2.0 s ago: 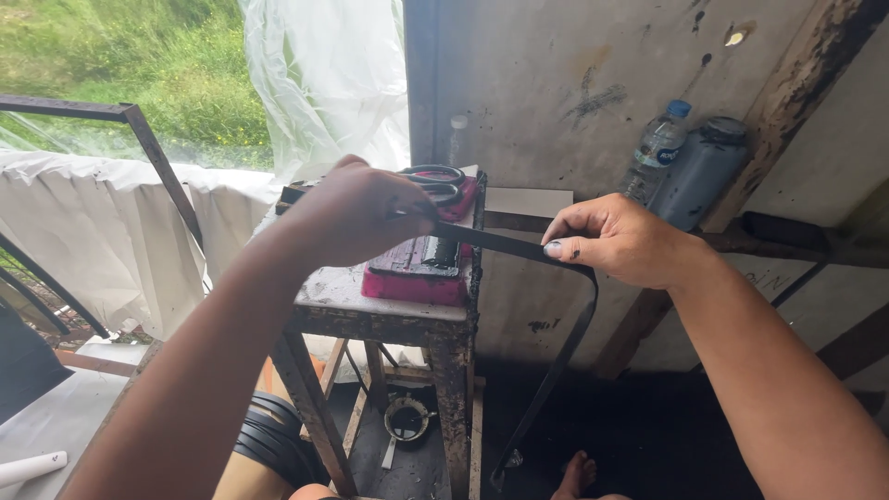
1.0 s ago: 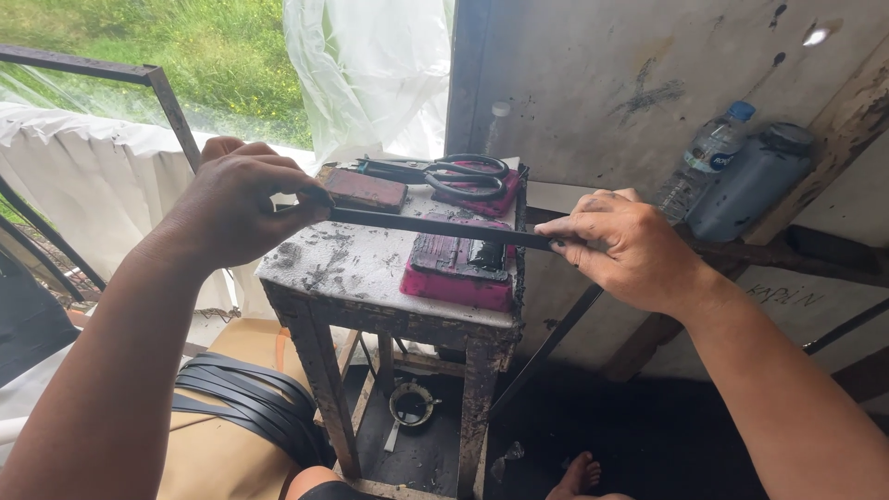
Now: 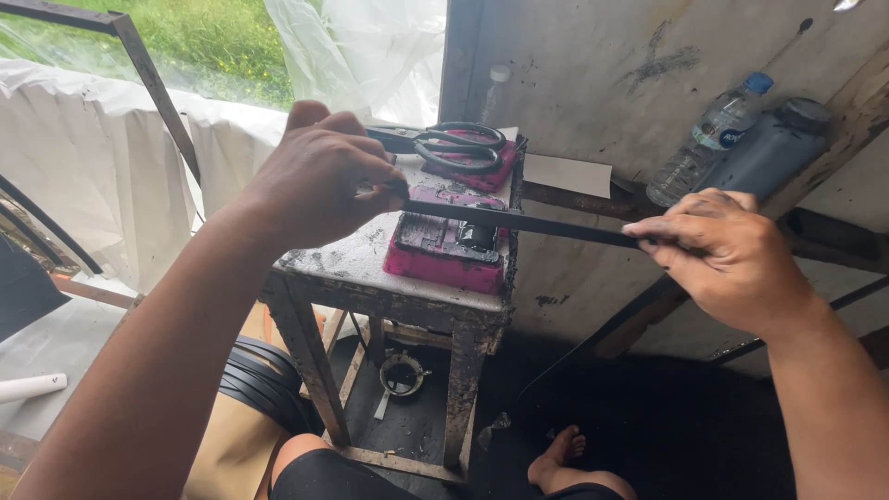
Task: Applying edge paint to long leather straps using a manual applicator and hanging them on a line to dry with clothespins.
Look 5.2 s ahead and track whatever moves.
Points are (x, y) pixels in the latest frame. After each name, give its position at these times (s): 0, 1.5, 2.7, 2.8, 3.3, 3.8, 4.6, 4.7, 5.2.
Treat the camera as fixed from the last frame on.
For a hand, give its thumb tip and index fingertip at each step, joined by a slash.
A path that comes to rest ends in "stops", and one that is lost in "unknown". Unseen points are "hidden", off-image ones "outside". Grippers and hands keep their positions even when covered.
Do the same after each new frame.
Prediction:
long black leather strap: (597, 235) (721, 260) (610, 246) (607, 247) (685, 260) (761, 278) (842, 211) (881, 168) (773, 198)
left hand: (408, 200)/(404, 205) (524, 229)/(516, 212) (411, 184)/(403, 200) (411, 190)/(398, 205) (479, 214)/(474, 207) (542, 226)/(535, 213) (575, 223)/(554, 232) (603, 233)/(596, 243) (611, 318)/(617, 319)
right hand: (649, 249)/(633, 231) (795, 264)/(787, 257) (657, 261)/(643, 247) (656, 261)/(641, 247) (738, 268)/(727, 257) (827, 283)/(810, 278) (878, 277)/(873, 257) (877, 264)/(876, 250) (797, 270)/(790, 257)

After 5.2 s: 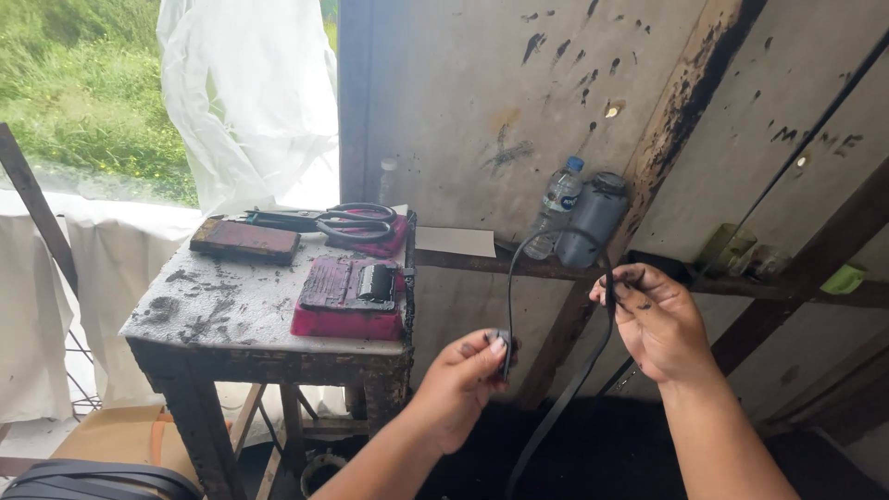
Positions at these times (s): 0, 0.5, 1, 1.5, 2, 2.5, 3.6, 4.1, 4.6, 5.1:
long black leather strap: (590, 237) (577, 256) (576, 260) (572, 274) (570, 265) (449, 277) (359, 270) (427, 277) (502, 286) (556, 287)
left hand: (503, 346)/(509, 347) (497, 365)/(499, 373) (487, 371)/(483, 379) (483, 376)/(480, 390) (419, 345)/(432, 354) (208, 221)/(203, 237) (128, 228)/(139, 237) (190, 251)/(218, 264) (279, 256)/(302, 280) (355, 266)/(371, 280)
right hand: (620, 287)/(613, 278) (612, 288)/(602, 279) (611, 287)/(600, 279) (602, 294)/(595, 285) (611, 297)/(604, 287) (488, 284)/(470, 276) (420, 277)/(396, 271) (473, 280)/(450, 276) (552, 291)/(536, 286) (605, 287)/(593, 286)

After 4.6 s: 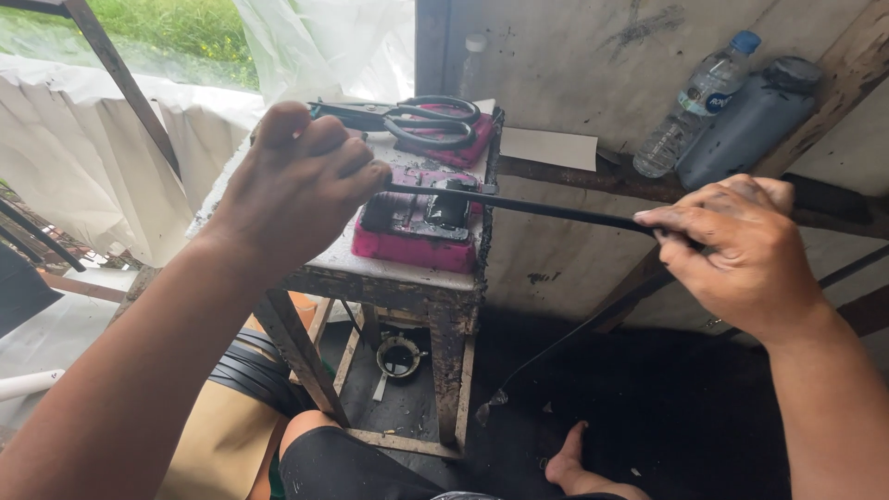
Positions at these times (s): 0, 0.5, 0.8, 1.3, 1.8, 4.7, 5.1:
long black leather strap: (597, 218) (672, 226) (701, 226) (747, 252) (772, 193) hidden outside
left hand: (331, 161)/(356, 191) (416, 177)/(434, 196) (455, 180)/(456, 204) (491, 191)/(490, 185) (521, 207)/(528, 191) unknown
right hand: (663, 229)/(642, 221) (744, 229)/(726, 227) (780, 226)/(761, 221) (812, 257)/(781, 249) (781, 262)/(775, 233) unknown

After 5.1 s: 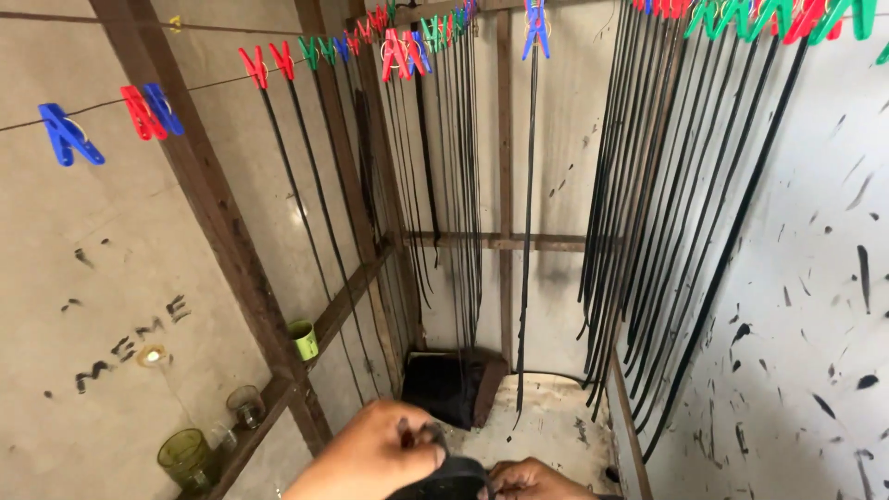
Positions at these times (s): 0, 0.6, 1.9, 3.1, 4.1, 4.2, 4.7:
long black leather strap: (461, 472) (496, 388) (459, 216) (466, 188) (463, 185) (462, 185) (449, 188)
blue plastic clothespin: (418, 53) (418, 53) (420, 39) (426, 37) stops
left hand: (446, 461)/(451, 461) (472, 336)/(456, 333) (427, 65)/(398, 35) (405, 39)/(406, 23) (401, 35)/(408, 16) (399, 33)/(407, 13) (403, 26)/(399, 16)
right hand: (497, 493)/(483, 489) (493, 355)/(485, 361) (458, 142)/(454, 133) (448, 104)/(444, 86) (441, 95)/(435, 78) (439, 93)/(433, 76) (437, 111)/(428, 96)

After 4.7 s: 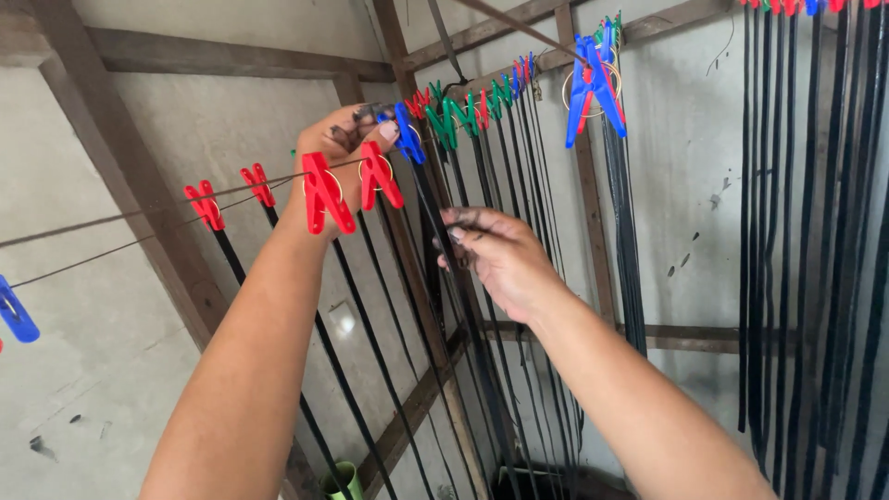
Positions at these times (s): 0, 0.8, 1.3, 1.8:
long black leather strap: (481, 347) (474, 339) (467, 334) (463, 339)
left hand: (393, 130)/(389, 117) (400, 115)/(406, 131) (393, 119)/(404, 136) (380, 118)/(397, 117)
right hand: (454, 234)/(441, 213) (507, 375)/(484, 378) (508, 393)/(482, 400) (504, 404)/(483, 408)

